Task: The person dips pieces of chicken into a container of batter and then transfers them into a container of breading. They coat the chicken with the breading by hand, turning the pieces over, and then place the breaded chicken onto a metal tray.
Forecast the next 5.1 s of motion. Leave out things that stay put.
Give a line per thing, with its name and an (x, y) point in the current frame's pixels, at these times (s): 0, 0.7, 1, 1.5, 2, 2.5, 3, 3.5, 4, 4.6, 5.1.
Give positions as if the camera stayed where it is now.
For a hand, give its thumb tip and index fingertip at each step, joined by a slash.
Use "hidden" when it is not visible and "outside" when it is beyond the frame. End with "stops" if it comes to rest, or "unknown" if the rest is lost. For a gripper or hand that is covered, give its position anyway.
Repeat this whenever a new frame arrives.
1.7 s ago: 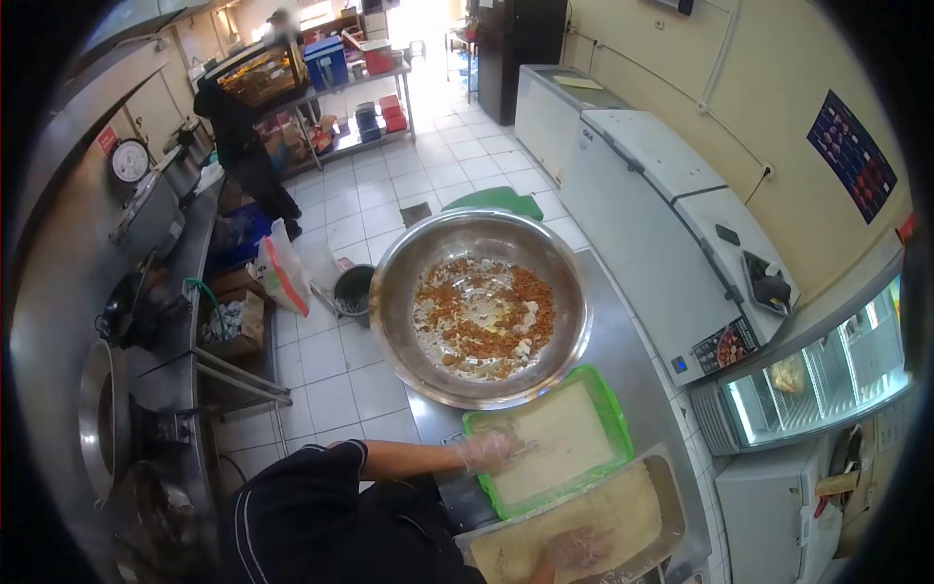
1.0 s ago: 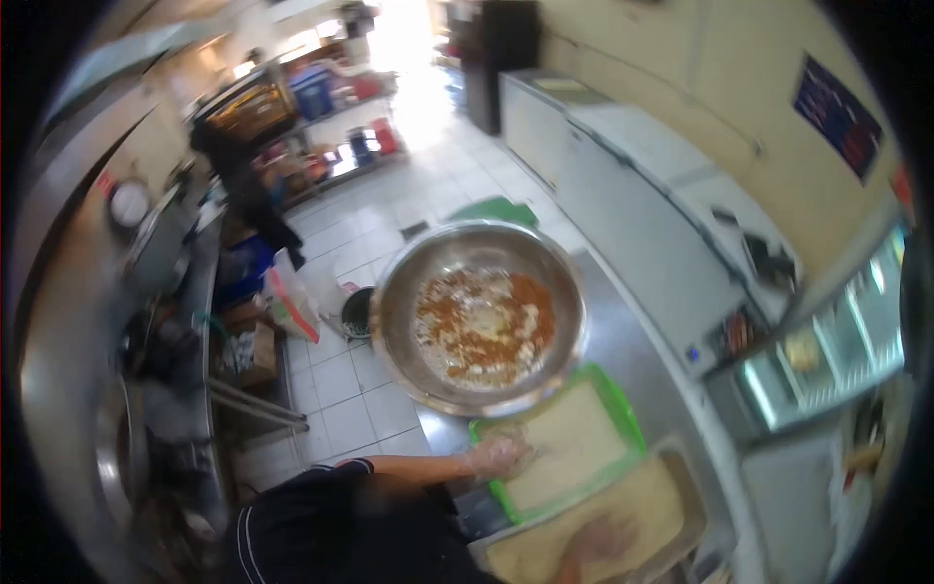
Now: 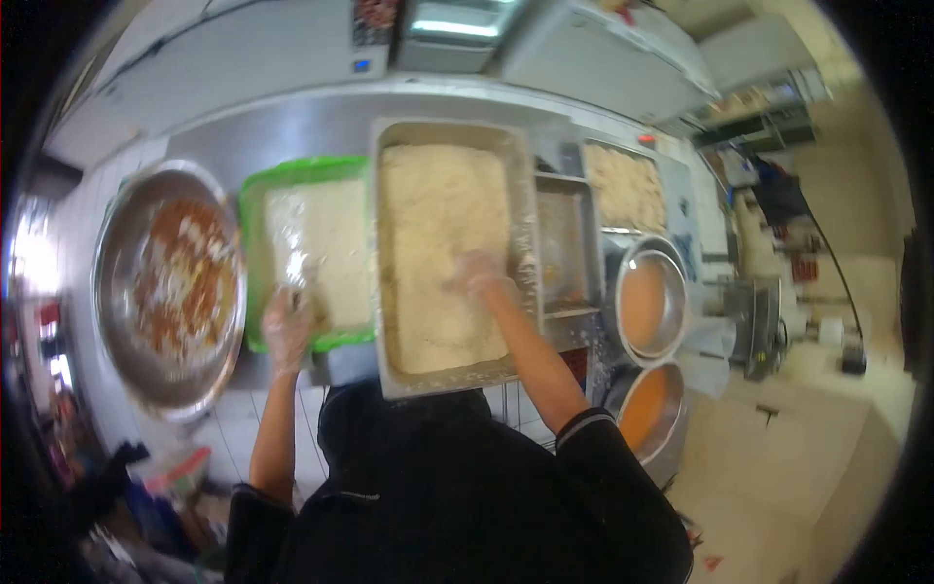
chicken piece: (457, 277) (542, 226) (647, 190) (651, 177) hidden hidden hidden hidden hidden hidden hidden
chicken piece: hidden hidden hidden hidden hidden hidden (323, 261) (315, 240) (298, 259) (292, 274) (283, 272)
left hand: (304, 300)/(297, 297) (306, 297)/(300, 287) (322, 299)/(314, 290) (326, 296)/(306, 284) (322, 292)/(304, 283) (312, 264)/(309, 260) (328, 280)/(313, 279) (315, 261)/(302, 269) (307, 271)/(304, 262) (286, 281)/(280, 285) (296, 284)/(289, 284)
right hand: (446, 286)/(466, 271) (552, 242)/(559, 216) (651, 204)/(655, 189) (641, 185)/(646, 169) (538, 276)/(532, 249) (494, 323)/(491, 287) (527, 308)/(529, 283) (535, 316)/(533, 292) (534, 319)/(532, 295) (473, 348)/(468, 322) (413, 317)/(404, 327)

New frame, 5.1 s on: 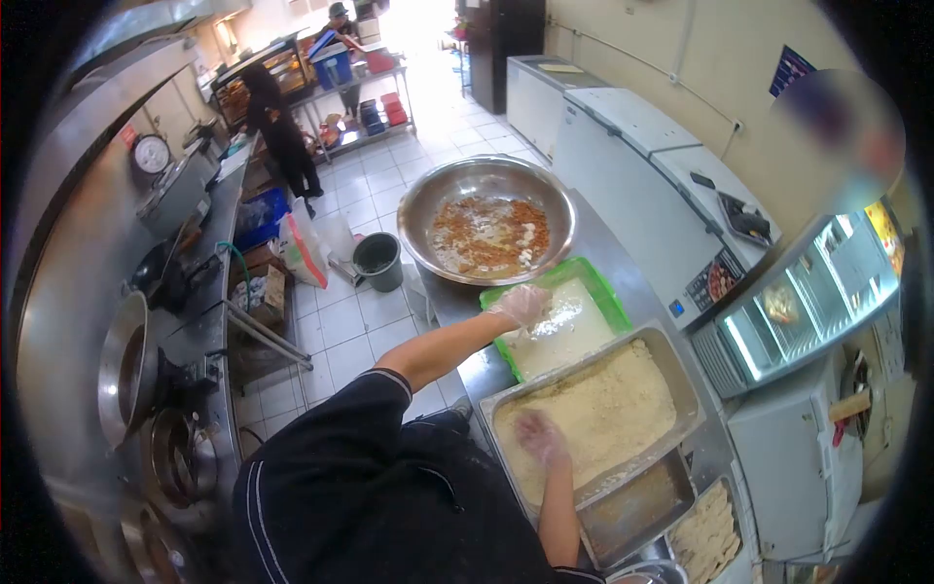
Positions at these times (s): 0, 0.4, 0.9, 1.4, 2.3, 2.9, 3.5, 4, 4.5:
chicken piece: (537, 308) (521, 309) (526, 309) (554, 308) (605, 418) stops
left hand: (547, 310)/(542, 307) (533, 313)/(525, 304) (547, 305)/(546, 303) (572, 322)/(569, 315) (595, 320)/(609, 306) (526, 326)/(525, 316) (526, 324)/(524, 317) (527, 325)/(526, 317) (526, 334)/(516, 327)
right hand: (542, 412)/(528, 411) (581, 418)/(574, 413) (550, 406)/(530, 406) (613, 432)/(602, 426) (566, 392)/(578, 383) (528, 401)/(531, 401) (530, 408)/(526, 418) (561, 413)/(539, 408) (602, 440)/(588, 417)

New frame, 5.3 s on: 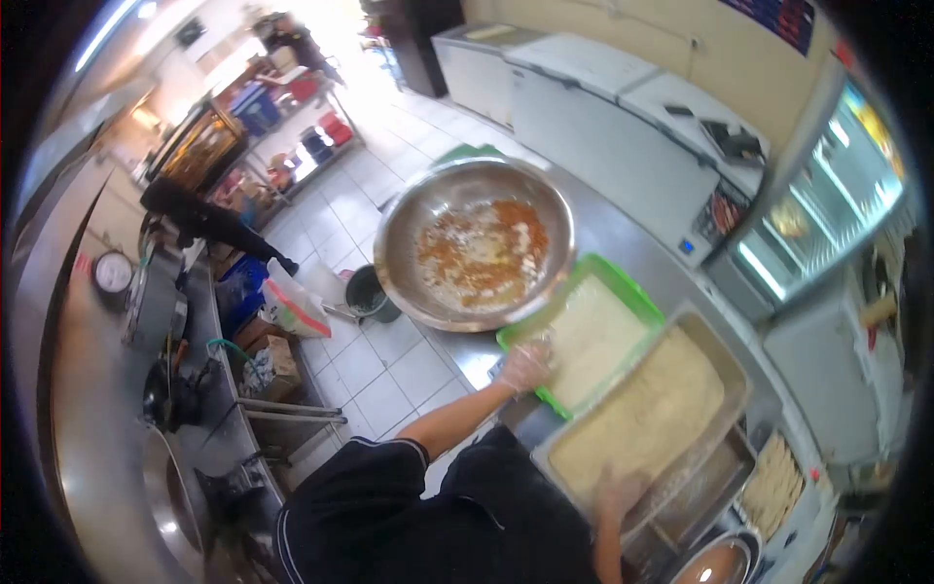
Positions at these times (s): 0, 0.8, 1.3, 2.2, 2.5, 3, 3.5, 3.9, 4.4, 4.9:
right hand: (609, 466)/(642, 471) (586, 442)/(584, 446) (600, 441)/(588, 435) (680, 422)/(676, 412) (586, 445)/(619, 410) (558, 452)/(584, 423) (578, 430)/(567, 435) (641, 452)/(613, 441) (660, 445)/(653, 441) (646, 404)/(665, 388)

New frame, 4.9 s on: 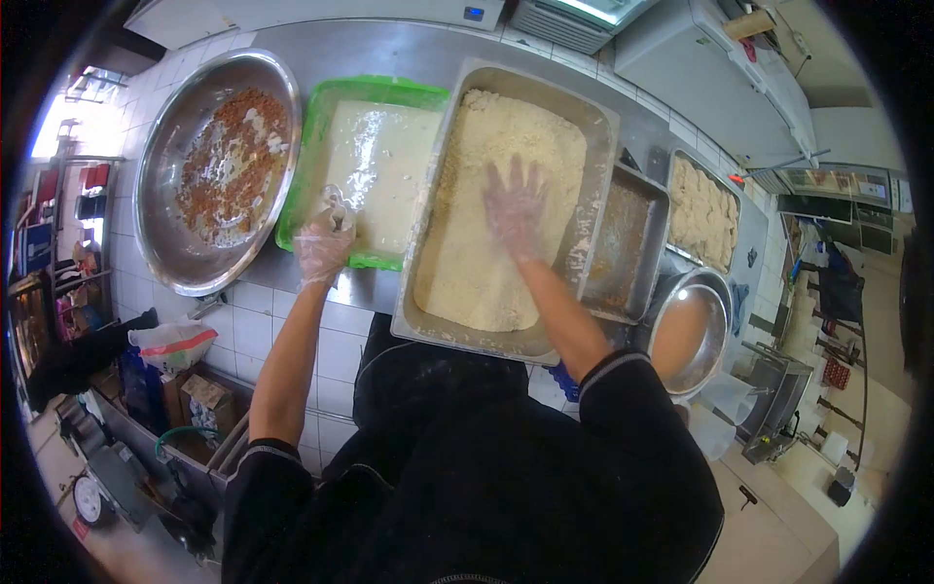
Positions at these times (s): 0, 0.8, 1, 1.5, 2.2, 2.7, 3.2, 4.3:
left hand: (350, 218)/(340, 218) (345, 212)/(337, 214) (348, 211)/(341, 213) (347, 213)/(339, 217) (351, 212)/(344, 212) (350, 211)/(346, 211) (336, 226)/(326, 234) (352, 227)/(347, 227)
right hand: (484, 194)/(496, 166) (488, 181)/(515, 161) (482, 180)/(512, 160) (482, 205)/(515, 184) (479, 175)/(513, 156) (508, 170)/(530, 152) (473, 159)/(491, 137) (483, 162)/(504, 143)

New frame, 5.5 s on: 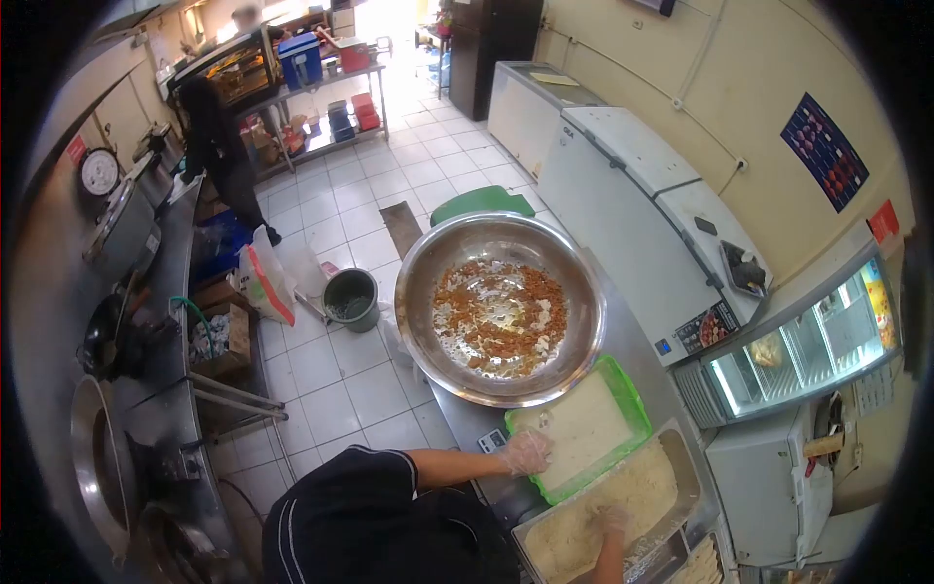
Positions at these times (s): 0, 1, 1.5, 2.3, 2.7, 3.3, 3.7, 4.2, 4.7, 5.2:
chicken piece: (601, 515) (705, 579) outside hidden hidden hidden hidden hidden hidden hidden
chicken piece: hidden hidden hidden hidden (535, 430) (567, 420) (571, 423) (575, 427) (570, 424) (566, 423)
left hand: (548, 461)/(541, 452) (556, 450)/(557, 434) (558, 451)/(554, 434) (547, 422)/(556, 419) (549, 436)/(550, 426) (583, 445)/(583, 433) (559, 423)/(559, 420) (575, 444)/(584, 440) (574, 443)/(579, 439) (575, 441)/(575, 437)
right hand: (585, 526)/(600, 511) outside/(713, 579) outside (618, 582)/(642, 569) outside (552, 543)/(543, 540) (599, 504)/(592, 492) (592, 521)/(578, 515) (628, 523)/(629, 507) (608, 505)/(598, 491)

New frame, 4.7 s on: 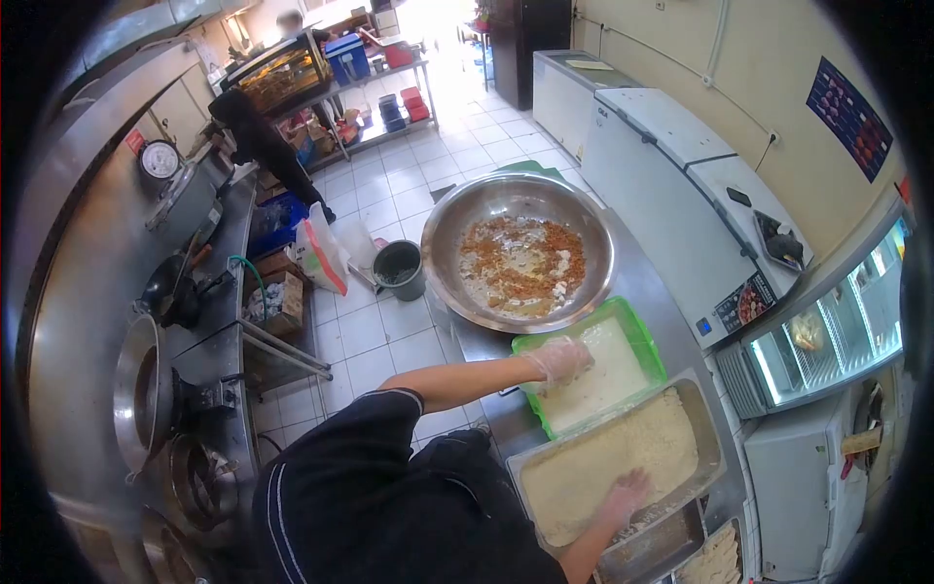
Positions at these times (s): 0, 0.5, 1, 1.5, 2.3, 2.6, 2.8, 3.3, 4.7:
chicken piece: (578, 361) (575, 360) (607, 377) (627, 478) (624, 478) (624, 478) (624, 478) (624, 478) hidden
left hand: (574, 371)/(581, 368) (577, 370)/(577, 367) (624, 395)/(626, 387) (659, 454)/(663, 451) (557, 377)/(556, 369) (550, 381)/(548, 373) (550, 378)/(551, 371) (553, 386)/(549, 375) (548, 381)/(551, 375)
right hand: (639, 484)/(643, 468) (618, 460)/(610, 445) (626, 508)/(619, 495) (602, 525)/(602, 514) (573, 445)/(585, 439) (551, 465)/(556, 457) (558, 462)/(554, 462) (595, 481)/(587, 473) (545, 470)/(567, 466)

